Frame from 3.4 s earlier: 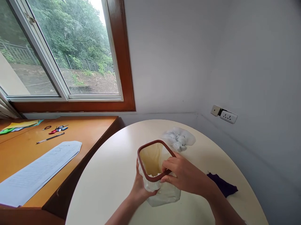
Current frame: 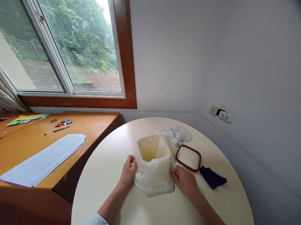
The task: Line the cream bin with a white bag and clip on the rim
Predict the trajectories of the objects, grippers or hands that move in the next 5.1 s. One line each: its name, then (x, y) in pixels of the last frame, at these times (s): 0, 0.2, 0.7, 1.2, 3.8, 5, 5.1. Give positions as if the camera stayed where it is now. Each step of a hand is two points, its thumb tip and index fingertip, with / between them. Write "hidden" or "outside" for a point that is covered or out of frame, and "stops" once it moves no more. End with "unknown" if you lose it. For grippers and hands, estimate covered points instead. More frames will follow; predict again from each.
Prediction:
cream plastic bin: (153, 159) (153, 159) (153, 159) (153, 159) (153, 159) (153, 151) (153, 150)
white plastic bag: (154, 170) (153, 169) (158, 155) (162, 146) (118, 150) stops
right hand: (175, 171)/(176, 177) (173, 167)/(177, 174) (194, 152)/(185, 146) (204, 146)/(190, 134) (183, 161)/(179, 159) (165, 168)/(163, 157) (165, 167)/(163, 157)

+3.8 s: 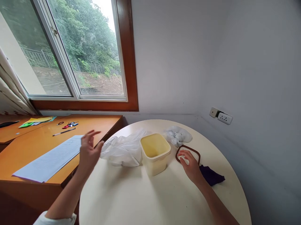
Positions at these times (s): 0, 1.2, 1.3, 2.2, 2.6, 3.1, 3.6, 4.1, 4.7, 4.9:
cream plastic bin: (155, 154) (154, 149) (154, 148) (151, 147) stops
white plastic bag with dark print: (177, 136) (177, 136) (177, 136) (177, 136) (176, 135) (178, 129) (174, 157) (154, 199) (145, 201) (146, 198)
left hand: (109, 143)/(109, 137) (146, 173)/(144, 156) (147, 175)/(145, 156) (145, 169)/(140, 156) (146, 176)/(150, 172) (149, 177)/(153, 165) (150, 173)/(153, 170) (153, 178)/(158, 174) (147, 175)/(148, 175) (146, 176)/(143, 177)
right hand: (181, 158)/(178, 156) (165, 164)/(163, 155) (165, 163)/(164, 154) (174, 143)/(171, 139) (173, 137)/(175, 133) (183, 119)/(183, 115) (184, 140)/(179, 139) (165, 178)/(159, 175) (156, 189)/(152, 174) (159, 183)/(157, 179)

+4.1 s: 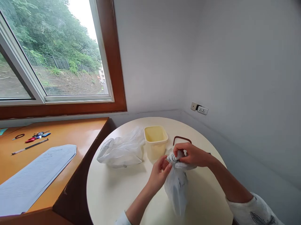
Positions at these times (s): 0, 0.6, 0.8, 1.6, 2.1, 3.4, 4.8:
white plastic bag with dark print: (176, 178) (170, 182) (170, 180) (166, 178) (164, 181) (160, 178) (174, 164)
left hand: (172, 163)/(172, 160) (167, 161)/(166, 162) (166, 163)/(162, 165) (169, 169)/(159, 174) (166, 163)/(162, 161) (149, 158)/(145, 163) (165, 132)/(164, 120)
right hand: (182, 159)/(177, 158) (177, 170)/(170, 159) (177, 166)/(175, 163) (173, 163)/(170, 160) (169, 166)/(165, 161) (169, 163)/(168, 162) (196, 151)/(194, 152)

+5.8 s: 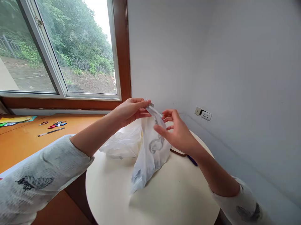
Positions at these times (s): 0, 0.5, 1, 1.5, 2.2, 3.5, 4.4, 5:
white plastic bag with dark print: (150, 149) (152, 134) (156, 137) (166, 144) (170, 152) (160, 149) (160, 143) (159, 147)
left hand: (151, 100)/(149, 106) (133, 98)/(133, 99) (119, 94)/(116, 94) (126, 121)/(133, 119) (153, 137)/(149, 134) (144, 122)/(137, 116) (137, 119)/(136, 118) (128, 129)/(123, 128)
right hand: (159, 125)/(162, 116) (177, 105)/(177, 111) (191, 103)/(190, 103) (188, 105)/(188, 103) (183, 105)/(183, 103) (191, 133)/(201, 129) (192, 119)/(190, 120) (197, 141)/(208, 138)

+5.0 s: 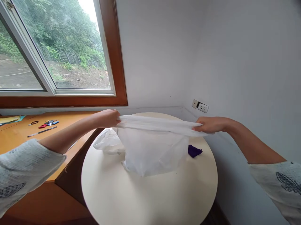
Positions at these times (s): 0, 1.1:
white plastic bag with dark print: (154, 142) (160, 105)
left hand: (121, 125)/(115, 124) (146, 74)/(151, 76)
right hand: (193, 134)/(204, 131) (167, 65)/(168, 70)

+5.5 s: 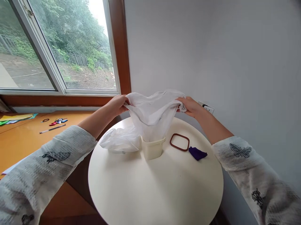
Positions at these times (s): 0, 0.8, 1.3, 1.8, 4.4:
white plastic bag with dark print: (153, 116) (151, 131) (156, 152) (151, 144) (149, 154)

